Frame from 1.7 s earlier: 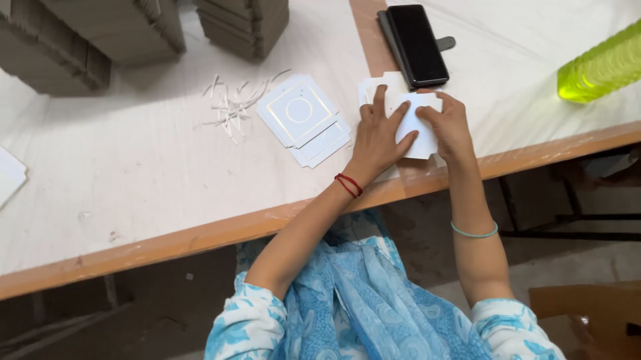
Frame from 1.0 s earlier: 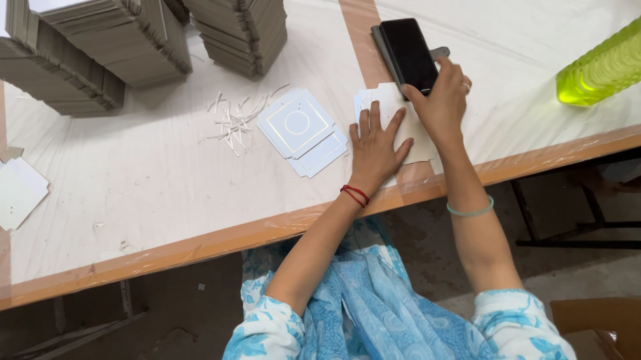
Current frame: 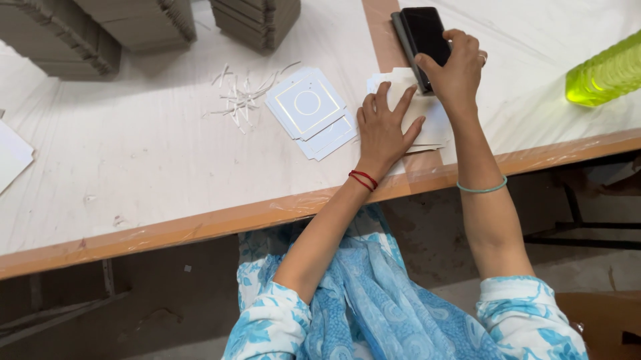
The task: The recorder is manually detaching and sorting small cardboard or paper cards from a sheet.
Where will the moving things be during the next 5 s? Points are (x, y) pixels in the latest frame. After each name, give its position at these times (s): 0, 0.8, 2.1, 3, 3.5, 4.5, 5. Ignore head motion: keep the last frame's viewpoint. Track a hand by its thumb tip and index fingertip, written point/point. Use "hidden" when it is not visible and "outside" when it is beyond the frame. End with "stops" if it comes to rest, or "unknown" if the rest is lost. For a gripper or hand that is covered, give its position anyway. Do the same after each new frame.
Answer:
black phone in flip case: (425, 45) (404, 46) stops
gold-printed notched card pair: (306, 103) (302, 103) (284, 103) (169, 133) (166, 134) (191, 112) (201, 104)
left hand: (421, 120)/(414, 88) (309, 132)/(286, 107) (272, 112)/(242, 88) (170, 162)/(158, 150) (168, 161)/(160, 146) (205, 118)/(191, 108) (213, 122)/(205, 108)
right hand: (419, 59)/(448, 35) (304, 118)/(323, 75) (309, 81)/(313, 79) (236, 107)/(231, 105) (239, 95)/(237, 94) (221, 116)/(225, 111) (227, 94)/(234, 78)

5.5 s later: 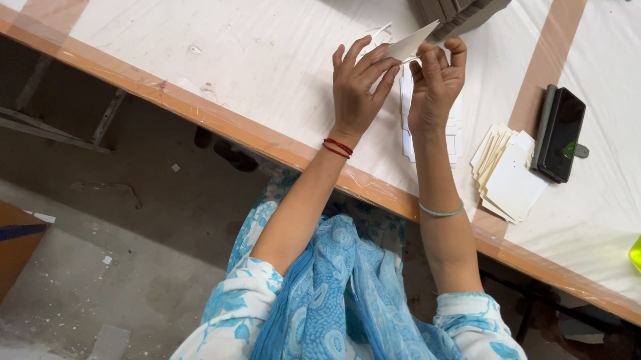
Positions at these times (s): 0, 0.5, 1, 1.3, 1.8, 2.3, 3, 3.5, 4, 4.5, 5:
gold-printed notched card pair: (399, 50) (369, 30) (307, 24) (313, 23) (321, 24) (320, 22) (318, 28) (321, 28) (357, 37) (375, 44) (379, 46)
short white string: hidden hidden hidden (363, 48) (383, 33) (478, 16) (517, 45) stops
short white string: hidden hidden hidden hidden hidden hidden hidden (379, 83) (381, 68) stops
left hand: (396, 68)/(396, 63) (367, 55)/(368, 43) (315, 59)/(307, 33) (318, 60)/(313, 33) (322, 60)/(319, 32) (324, 60)/(318, 32) (322, 61)/(317, 34) (324, 63)/(318, 35) (360, 57)/(357, 37) (371, 58)/(371, 56) (369, 58)/(373, 58)
right hand: (428, 53)/(447, 43) (457, 45)/(475, 44) (390, 61)/(383, 61) (364, 72)/(356, 60) (389, 39)/(391, 32) (494, 3)/(490, 11) outside/(540, 5) (386, 86)/(381, 81) (385, 57)/(398, 49) (384, 74)/(376, 67) (374, 74)/(380, 68)

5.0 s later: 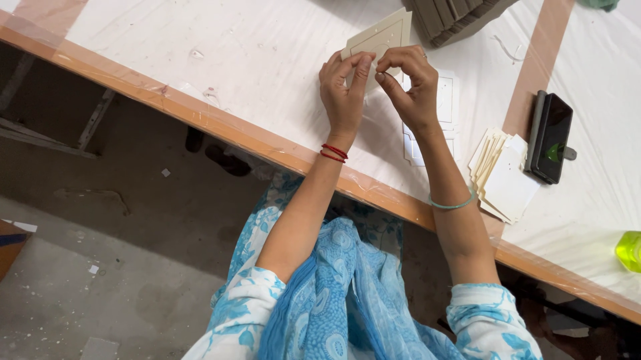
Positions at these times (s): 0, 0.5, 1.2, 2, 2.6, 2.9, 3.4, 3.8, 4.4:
gold-printed notched card pair: (379, 48) (385, 55) (389, 61) (395, 60) (398, 62) (399, 64) (397, 63) (400, 62) (402, 68)
short white string: (377, 70) (383, 67) (386, 71) (386, 71) (390, 74) (392, 75) (395, 78) (397, 80) hidden
left hand: (370, 60)/(372, 60) (379, 66)/(376, 66) (385, 72)/(382, 70) (376, 67)/(385, 70) (386, 74)/(389, 75) (392, 77)/(390, 75) (389, 75)/(388, 75) (392, 78)/(396, 78) (402, 90)/(399, 85)
right hand: (373, 76)/(380, 70) (384, 72)/(399, 66) (384, 72)/(404, 59) (387, 72)/(411, 56) (391, 76)/(414, 61) (390, 74)/(414, 61) (393, 74)/(416, 57) (405, 73)/(423, 56) (409, 83)/(423, 63)

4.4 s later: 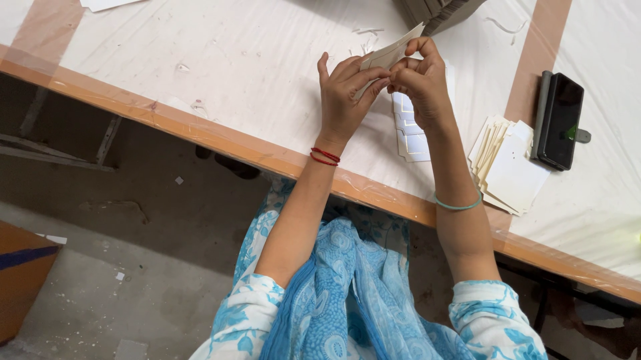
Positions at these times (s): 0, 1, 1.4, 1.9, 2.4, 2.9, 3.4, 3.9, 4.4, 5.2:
gold-printed notched card pair: (388, 59) (382, 57) (382, 58) (386, 68) (394, 70) (396, 69) (395, 69) (390, 77) (378, 78) (377, 82)
short white string: hidden hidden hidden (394, 67) (396, 65) (393, 66) (388, 68) (383, 70) (378, 72) (377, 73)
left hand: (389, 82)/(386, 76) (374, 70)/(373, 70) (374, 71)/(373, 71) (378, 73)/(375, 59) (387, 85)/(388, 52) (389, 86)/(393, 55) (390, 88)/(392, 54) (362, 84)/(385, 59) (371, 74)/(375, 70) (366, 71)/(372, 69)
right hand: (396, 73)/(410, 51) (379, 74)/(380, 66) (379, 74)/(383, 70) (393, 69)/(411, 62) (399, 66)/(424, 62) (397, 66)/(419, 66) (395, 68)/(415, 68) (392, 69)/(417, 64) (379, 76)/(404, 63) (379, 79)/(391, 69)

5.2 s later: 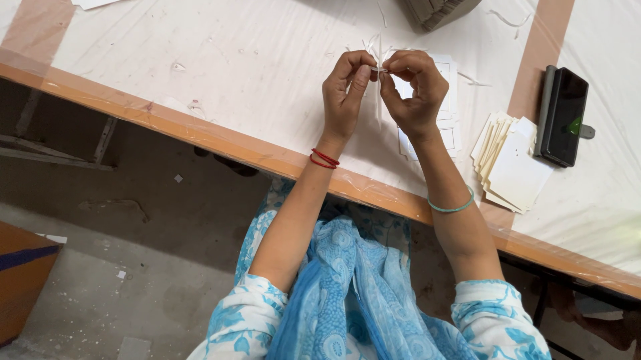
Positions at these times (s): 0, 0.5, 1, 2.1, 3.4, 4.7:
gold-printed notched card pair: (380, 78) (383, 77) (382, 81) (397, 62) (506, 173) (518, 172)
left hand: (367, 67)/(374, 64) (379, 72)/(379, 65) (375, 70)/(375, 67) (373, 76)/(401, 46) (479, 203)/(519, 161) (419, 101)/(414, 63)
right hand: (381, 74)/(393, 64) (386, 70)/(405, 59) (385, 69)/(413, 54) (421, 61)/(452, 32) (537, 142)/(591, 139) (455, 116)/(485, 100)

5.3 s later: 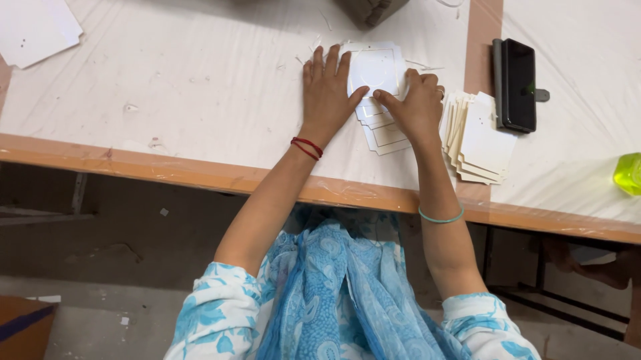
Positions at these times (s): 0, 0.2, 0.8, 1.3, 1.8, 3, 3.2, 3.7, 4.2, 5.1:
gold-printed notched card pair: (375, 70) (374, 71) (388, 58) (331, 23) (259, 12) (329, 45) (329, 44) (337, 51) (338, 55) (343, 51)
left hand: (365, 88)/(345, 53) (363, 87)/(349, 47) (349, 54)/(340, 24) (309, 39)/(265, 12) (249, 33)/(236, 12) (323, 52)/(321, 51) (322, 52)/(322, 51) (332, 59)/(329, 57) (334, 63)/(331, 59) (338, 61)/(335, 59)
right hand: (375, 97)/(410, 74) (376, 92)/(409, 72) (405, 70)/(416, 63) (408, 66)/(409, 54) (334, 75)/(338, 65) (339, 73)/(327, 65) (329, 75)/(325, 65) (335, 68)/(338, 63) (335, 68)/(337, 67) (336, 67)/(354, 60)

